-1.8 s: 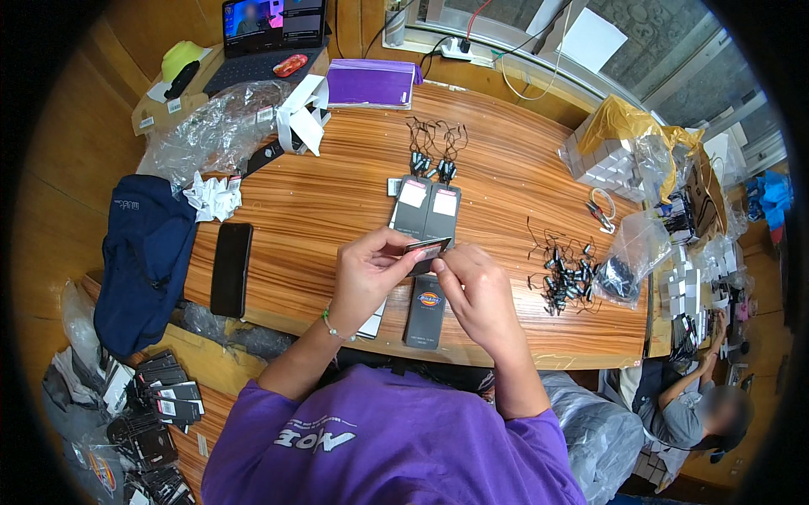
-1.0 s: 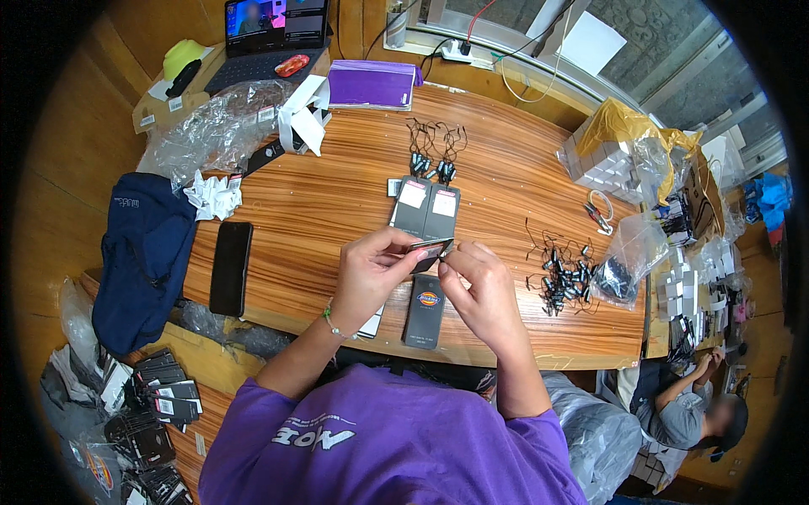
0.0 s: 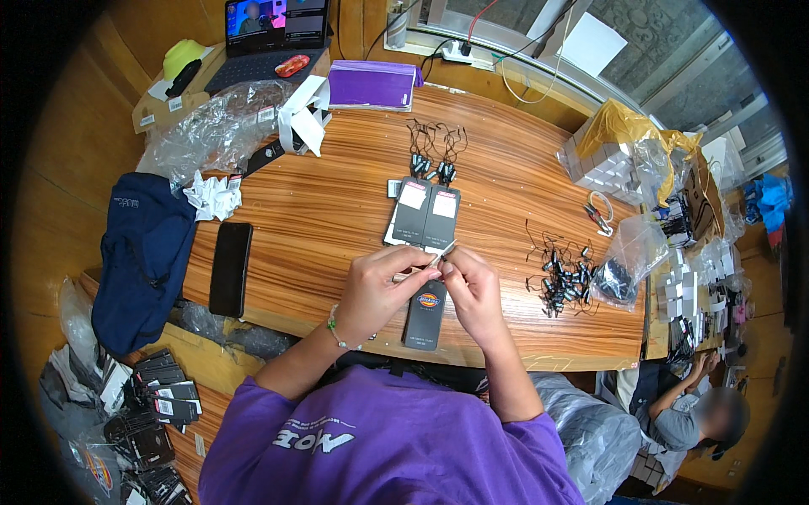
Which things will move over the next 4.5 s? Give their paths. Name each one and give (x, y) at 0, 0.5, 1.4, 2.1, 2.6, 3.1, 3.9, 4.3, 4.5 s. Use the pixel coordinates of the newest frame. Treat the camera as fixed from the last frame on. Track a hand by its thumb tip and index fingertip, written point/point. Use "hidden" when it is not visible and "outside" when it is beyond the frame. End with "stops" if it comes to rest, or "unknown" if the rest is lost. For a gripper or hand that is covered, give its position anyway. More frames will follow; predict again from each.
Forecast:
black hang tag with cord: (434, 259) (435, 259) (447, 265) (444, 276) (482, 279) (471, 288) (435, 295) (432, 284) (436, 285)
long white label tag: (373, 329) (373, 329) (373, 329) (373, 329) (373, 329) (381, 287) (414, 286) (401, 231) (410, 219)
left hand: (433, 274)/(431, 261) (430, 270)/(425, 262) (435, 277)/(439, 265) (429, 284)/(439, 277) (385, 282)/(387, 237) (385, 270)/(386, 254) (426, 266)/(432, 251) (430, 264)/(440, 251) (435, 269)/(446, 260)
right hand: (446, 267)/(449, 277) (441, 268)/(444, 279) (458, 260)/(459, 253) (531, 232)/(521, 232) (541, 259)/(548, 234) (494, 260)/(503, 234) (452, 264)/(459, 241) (456, 251)/(452, 238) (463, 249)/(460, 247)

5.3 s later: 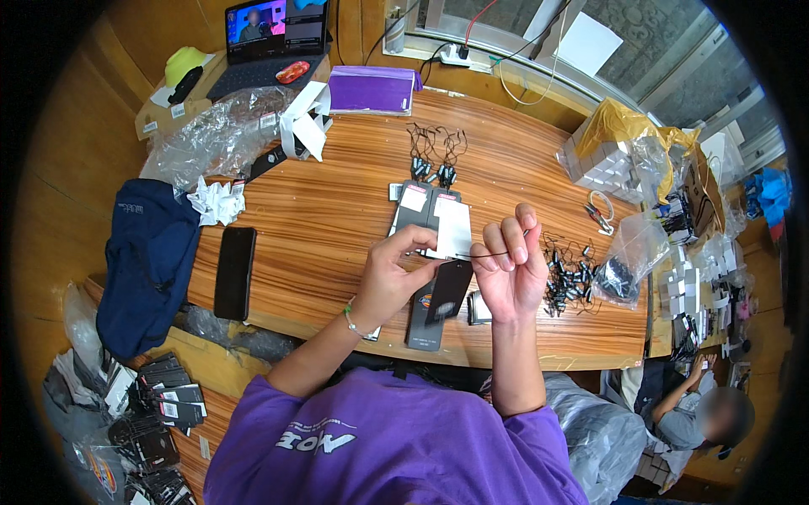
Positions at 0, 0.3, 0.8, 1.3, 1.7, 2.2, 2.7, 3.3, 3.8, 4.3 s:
black hang tag with cord: (447, 290) (459, 272) (457, 289) (415, 254) (434, 282) (431, 289) (421, 298) (422, 302) (454, 280) (417, 210)
long white label tag: (451, 229) (462, 240) hidden hidden hidden hidden hidden hidden (425, 321) (402, 246)
left hand: (443, 268)/(437, 251) (454, 275)/(460, 250) (448, 273)/(454, 255) (419, 239)/(418, 218) (423, 249)/(420, 227) (427, 249)/(424, 234) (433, 259)/(430, 251) (447, 257)/(443, 249) (458, 266)/(451, 220) (418, 195)/(427, 177)
right hand: (544, 224)/(532, 224) (542, 231)/(528, 229) (539, 225)/(532, 225) (495, 241)/(487, 231) (449, 259)/(455, 237) (444, 263)/(451, 246) (452, 268)/(460, 245) (451, 264)/(448, 241) (505, 222)/(485, 220) (501, 89)/(487, 102)

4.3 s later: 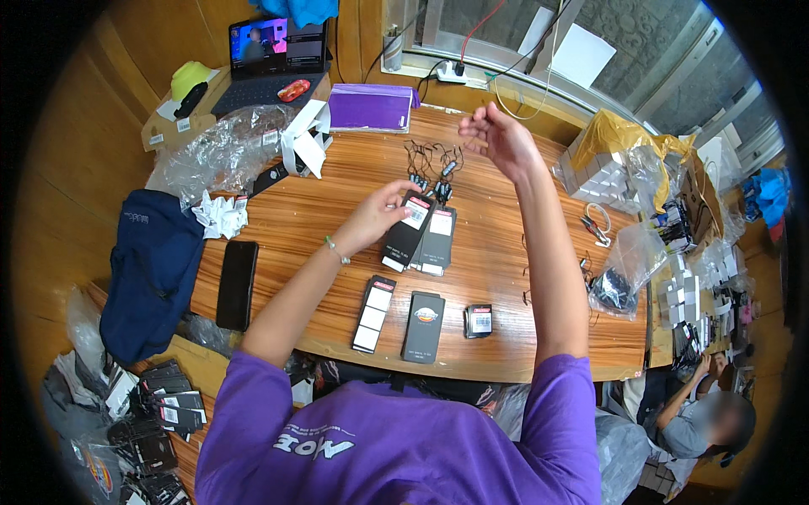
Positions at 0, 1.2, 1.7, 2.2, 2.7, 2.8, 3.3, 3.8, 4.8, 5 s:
black logo hang tag: (423, 327) (423, 327) (423, 327) (437, 330) (437, 330) (437, 331) (448, 330) (476, 328) (441, 265) (435, 268)
small barcode tag: (478, 321) (478, 321) (481, 319) (447, 323) (448, 321) (447, 323) (458, 330) (483, 328) (443, 269) hidden
black cord with plastic seal: hidden hidden hidden hidden (548, 296) (554, 295) (582, 269) (480, 288) (458, 269) (447, 270)
left hand: (411, 212)/(420, 194) (411, 312)/(412, 278) (422, 331)/(422, 296) (434, 320)/(441, 298) (432, 317)/(434, 295) (433, 318)/(436, 297) (446, 324)/(452, 311) (476, 322)/(485, 310) (434, 268)/(433, 250) (434, 268)/(431, 256)
right hand: (490, 105)/(477, 119) (456, 213)/(455, 209) (483, 321)/(487, 301) (452, 321)/(456, 301) (546, 295)/(551, 294) (557, 288)/(558, 287) (576, 281)/(583, 268) (494, 292)/(501, 287) (459, 274)/(460, 263) (451, 273)/(454, 264)

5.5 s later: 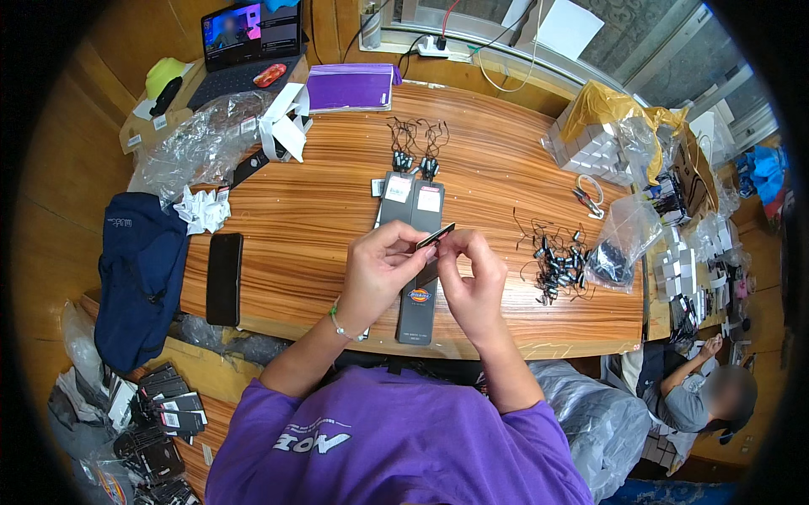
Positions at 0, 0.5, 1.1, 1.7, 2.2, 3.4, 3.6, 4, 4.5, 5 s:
black logo hang tag: (432, 244) (434, 241) (446, 241) (438, 223) (447, 274) (405, 279) (415, 274) (424, 273) (420, 273) (400, 280)
black cord with plastic seal: (440, 249) (438, 254) (452, 277) (464, 261) (475, 244) (422, 250) hidden hidden hidden hidden
long white label tag: (370, 279) (370, 279) (370, 279) (370, 279) (370, 279) (383, 257) (408, 240) (414, 244) stops
left hand: (429, 250)/(427, 241) (429, 257)/(430, 248) (437, 264)/(440, 253) (438, 272)/(446, 264) (447, 271)/(435, 255) (377, 242)/(369, 229) (402, 243)/(395, 228) (416, 253)/(414, 236) (421, 255)/(418, 237) (412, 253)/(414, 242)
right hand: (444, 250)/(447, 246) (444, 247)/(448, 246) (453, 251)/(463, 237) (481, 231)/(475, 232) (549, 198)/(539, 193) (436, 244)/(435, 234) (432, 241)/(439, 220) (437, 239)/(451, 218) (438, 238)/(450, 234) (434, 232)/(445, 217)

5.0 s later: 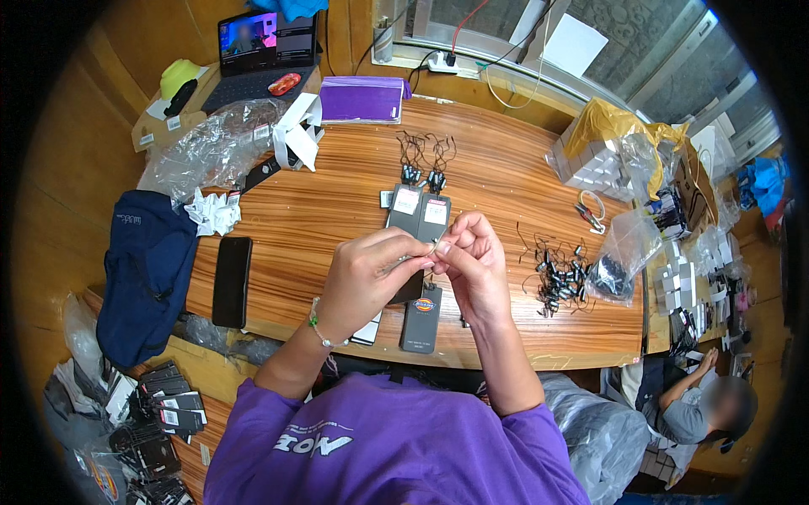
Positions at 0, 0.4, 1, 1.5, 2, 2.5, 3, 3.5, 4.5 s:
black logo hang tag: (408, 288) (408, 281) (428, 271) (442, 274) (459, 303) (439, 307) (442, 303) (413, 298) (429, 291)
small barcode tag: hidden hidden hidden hidden hidden (448, 296) (443, 288) (424, 287) (426, 291)
black cord with plastic seal: hidden hidden (453, 252) (474, 248) (474, 260) (466, 275) (476, 278) (452, 276) (437, 269)
long white label tag: (427, 250) (391, 217) (400, 256) (414, 257) (447, 295) hidden hidden hidden hidden
left hand: (421, 262)/(423, 252) (416, 260)/(424, 253) (410, 267)/(397, 254) (445, 308)/(436, 293) (448, 282)/(443, 252) (449, 284)/(455, 266) (449, 294)/(446, 279) (430, 270)/(422, 263) (425, 273)/(426, 257)
right hand: (442, 242)/(452, 229) (446, 238)/(442, 239) (519, 211)/(513, 206) (534, 223)/(531, 215) (528, 222)/(520, 216) (522, 216)/(517, 210) (538, 217)/(533, 211) (494, 259)/(503, 241) (456, 271)/(469, 253)

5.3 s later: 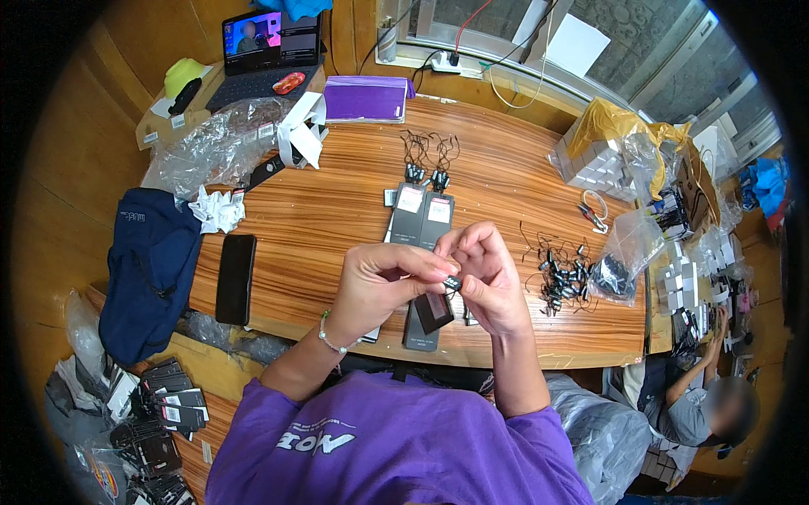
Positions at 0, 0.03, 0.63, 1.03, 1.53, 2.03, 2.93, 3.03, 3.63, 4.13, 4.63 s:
black logo hang tag: (434, 311) (437, 315) (438, 263) (425, 238) (436, 219) stops
small barcode tag: (437, 306) (440, 307) (443, 262) (432, 228) (441, 204) stops
black cord with plastic seal: (451, 283) (451, 286) (461, 216) (478, 192) (464, 158) (446, 157) (441, 174) stops
long white label tag: hidden hidden hidden (399, 276) (421, 250) (427, 258) stops
black logo hang tag: (420, 331) (420, 331) (420, 331) (420, 331) (420, 331) (420, 331) (420, 331) (420, 331) (420, 331) (473, 291) (500, 289)
small barcode tag: (479, 306) (479, 306) (479, 306) (479, 306) (479, 306) (479, 306) (479, 306) (479, 306) (483, 303) (474, 293) (438, 303)
left hand: (441, 288)/(440, 280) (440, 289)/(440, 281) (434, 260)/(422, 219) (427, 227)/(441, 194) (440, 209)/(441, 189) (433, 214)/(432, 182) (380, 296)/(385, 262) (380, 294)/(385, 264) (421, 323)/(423, 279) (426, 308)/(430, 283) (431, 303)/(435, 279)
right hand: (461, 284)/(464, 246) (460, 285)/(463, 247) (478, 220)/(461, 241) (499, 172)/(484, 175) (495, 89)/(485, 90) (449, 104)/(439, 110) (484, 303)/(487, 283) (484, 310)/(488, 287) (487, 301)/(487, 285) (476, 308)/(476, 291) (538, 277)/(538, 272)

